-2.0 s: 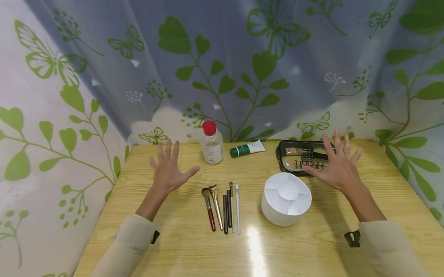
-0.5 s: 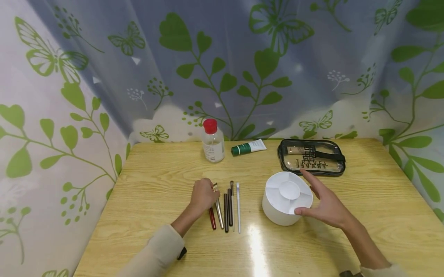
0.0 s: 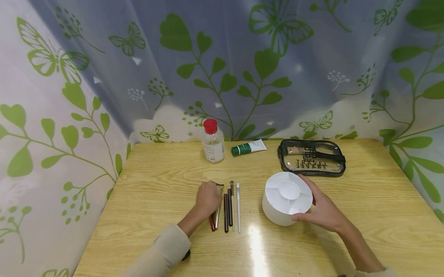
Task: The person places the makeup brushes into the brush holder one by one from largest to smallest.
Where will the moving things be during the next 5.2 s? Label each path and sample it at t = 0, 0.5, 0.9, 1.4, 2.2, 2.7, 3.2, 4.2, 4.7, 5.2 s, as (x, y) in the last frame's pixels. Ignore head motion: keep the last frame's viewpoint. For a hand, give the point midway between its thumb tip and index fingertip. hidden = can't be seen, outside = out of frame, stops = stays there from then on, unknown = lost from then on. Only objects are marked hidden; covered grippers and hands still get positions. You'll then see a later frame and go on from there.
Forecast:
gold flat makeup brush: (219, 207) (218, 204) (219, 198) (234, 185) (257, 161) (265, 171) (272, 180) (283, 177) stops
left hand: (216, 194) (220, 193) (221, 188) (235, 174) (250, 154) (261, 165) (268, 173) (260, 175) (234, 172) (209, 183)

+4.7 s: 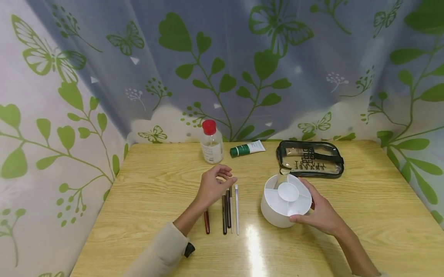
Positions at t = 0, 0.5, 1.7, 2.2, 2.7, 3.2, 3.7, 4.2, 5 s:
red-handled powder brush: (206, 217) (206, 217) (211, 208) (229, 199) (255, 188) (266, 183) (271, 192) stops
left hand: (233, 173) (207, 184) (210, 194) (226, 184) (247, 173) (256, 171) (263, 182) (266, 188) (264, 190)

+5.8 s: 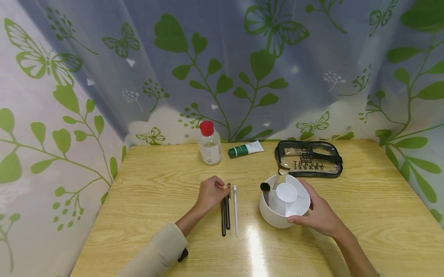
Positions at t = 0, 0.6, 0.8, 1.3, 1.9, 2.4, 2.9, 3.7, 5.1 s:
slim dark makeup brush: (223, 216) (219, 215) (218, 216) (217, 213) (236, 202) (257, 193) (268, 192) (268, 198) (267, 199)
left hand: (227, 186) (222, 200) (220, 200) (221, 197) (238, 182) (251, 175) (259, 177) (265, 193) (227, 192)

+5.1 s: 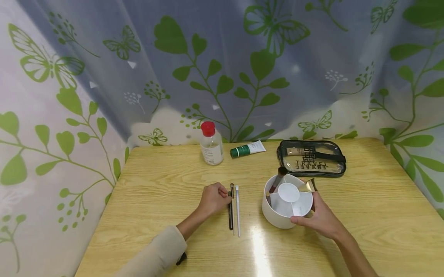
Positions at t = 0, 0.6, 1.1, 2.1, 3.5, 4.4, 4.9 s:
slim dark makeup brush: (230, 211) (229, 211) (224, 211) (247, 196) (272, 203) stops
left hand: (229, 193) (228, 198) (225, 200) (245, 183) (265, 193) (254, 192) (234, 187)

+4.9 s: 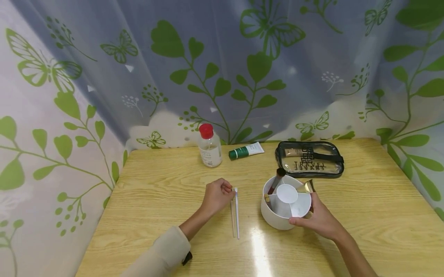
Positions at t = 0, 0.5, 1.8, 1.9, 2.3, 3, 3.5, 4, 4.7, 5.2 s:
thin beige-handled eye brush: (232, 211) (232, 209) (245, 196) (248, 195) (258, 186) (263, 198) (268, 204) stops
left hand: (233, 188) (226, 197) (245, 187) (248, 185) (253, 178) (259, 193) (266, 201) (262, 201) (235, 193) (231, 200)

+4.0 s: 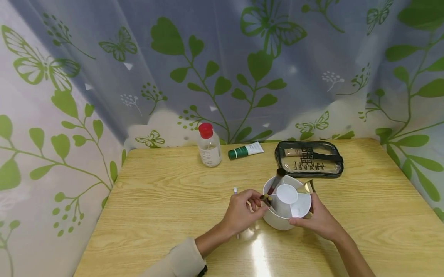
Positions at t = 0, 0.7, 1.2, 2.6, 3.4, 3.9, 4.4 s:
thin white makeup brush: (235, 191) (235, 191) (233, 211) (246, 188) (263, 192) (266, 201) (267, 206)
left hand: (262, 201) (235, 193) (231, 200) (244, 177) (257, 184) (261, 197) (263, 202)

